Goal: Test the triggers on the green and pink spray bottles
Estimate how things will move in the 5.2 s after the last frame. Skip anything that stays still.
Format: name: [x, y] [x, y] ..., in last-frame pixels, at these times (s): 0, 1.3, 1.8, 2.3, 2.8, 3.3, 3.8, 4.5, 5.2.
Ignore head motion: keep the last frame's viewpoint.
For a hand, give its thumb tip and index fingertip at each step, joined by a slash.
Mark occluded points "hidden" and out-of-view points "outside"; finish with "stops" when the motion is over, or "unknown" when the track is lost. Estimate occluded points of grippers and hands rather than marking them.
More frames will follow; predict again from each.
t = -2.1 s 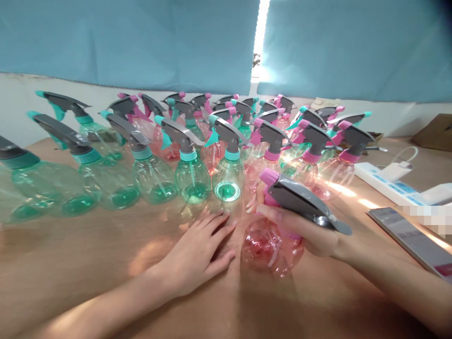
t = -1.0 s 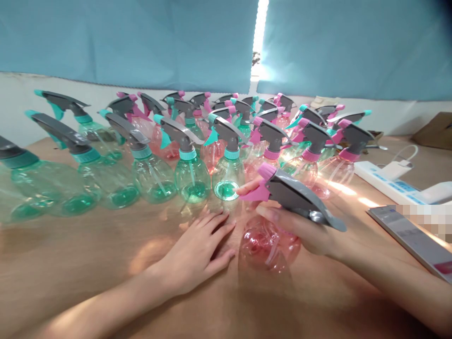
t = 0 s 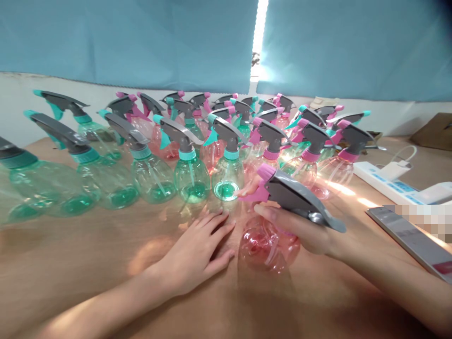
pink spray bottle: [271, 226] [271, 228] [271, 228] [271, 228] [273, 229] [275, 230] [274, 230] [331, 227] [366, 164]
left hand: [233, 250]/[236, 225] [233, 250]/[236, 226] [232, 251]/[235, 225] [232, 250]/[235, 225] [232, 250]/[235, 224] [232, 249]/[235, 224] [232, 250]/[234, 225] [262, 251]/[263, 229] [317, 248]/[315, 227]
right hand: [252, 207]/[261, 225] [253, 210]/[253, 217] [256, 209]/[283, 226] [255, 212]/[259, 211] [254, 208]/[263, 218] [258, 208]/[281, 217] [255, 215]/[266, 221] [366, 235]/[353, 216] [386, 148]/[380, 161]

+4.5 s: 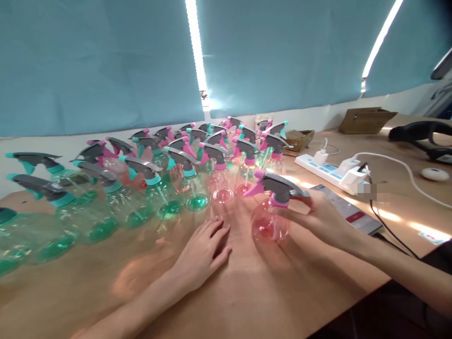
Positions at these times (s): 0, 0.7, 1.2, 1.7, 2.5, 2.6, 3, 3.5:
pink spray bottle: [273, 213] [301, 158] [298, 160] [297, 168] stops
green spray bottle: [6, 259] [6, 259] [6, 259] [6, 259] [6, 259] [6, 259] [6, 259] outside
left hand: [228, 246]/[229, 229] [271, 233]/[270, 216] [272, 231]/[271, 214] [259, 236]/[260, 221] [149, 288]/[158, 263] [128, 297]/[139, 270] outside outside
right hand: [274, 211]/[271, 201] [297, 148]/[302, 157] [296, 154]/[301, 149] [290, 228]/[283, 203] [182, 275]/[186, 231] [164, 283]/[170, 237] [79, 317]/[82, 277] outside

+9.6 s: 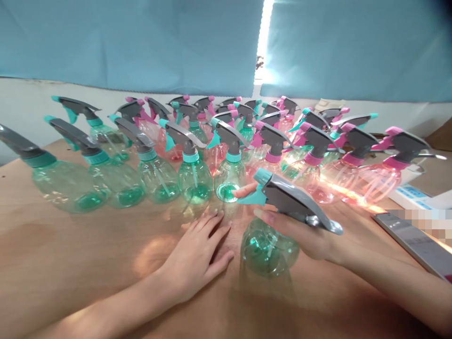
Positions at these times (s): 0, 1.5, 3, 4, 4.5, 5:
right hand: [255, 214]/[241, 199] [269, 220]/[246, 208] [260, 217]/[240, 196] [264, 219]/[239, 202] [273, 222]/[269, 219] [267, 220]/[250, 206]

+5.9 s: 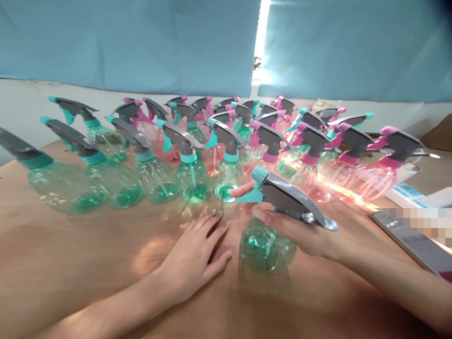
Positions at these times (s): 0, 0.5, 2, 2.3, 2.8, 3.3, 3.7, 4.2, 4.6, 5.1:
green spray bottle: [270, 231] [269, 231] hidden [271, 230] [220, 247] outside outside outside outside outside
green spray bottle: [60, 182] [60, 182] [60, 182] [60, 182] [60, 182] [60, 182] [60, 182] [60, 182] outside outside
left hand: [229, 251]/[229, 226] [229, 252]/[229, 226] [228, 251]/[228, 226] [228, 251]/[229, 225] [229, 287]/[219, 222] unknown

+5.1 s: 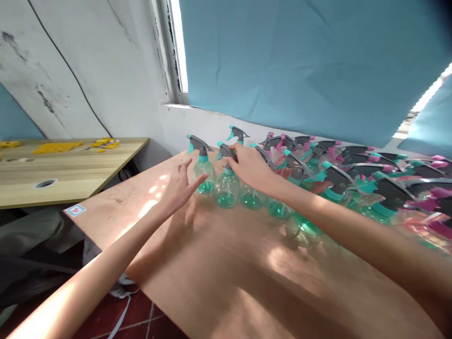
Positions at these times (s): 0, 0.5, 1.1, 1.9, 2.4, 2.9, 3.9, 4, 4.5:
green spray bottle: [228, 183] [279, 248] [440, 326] [398, 292] [427, 297] [436, 299] stops
right hand: [228, 158]/[229, 152] [292, 219]/[281, 201] outside [450, 267]/[430, 244] [450, 269]/[445, 273] outside/[449, 258] [439, 276]/[433, 240] [441, 276]/[431, 239] [443, 282]/[439, 243]

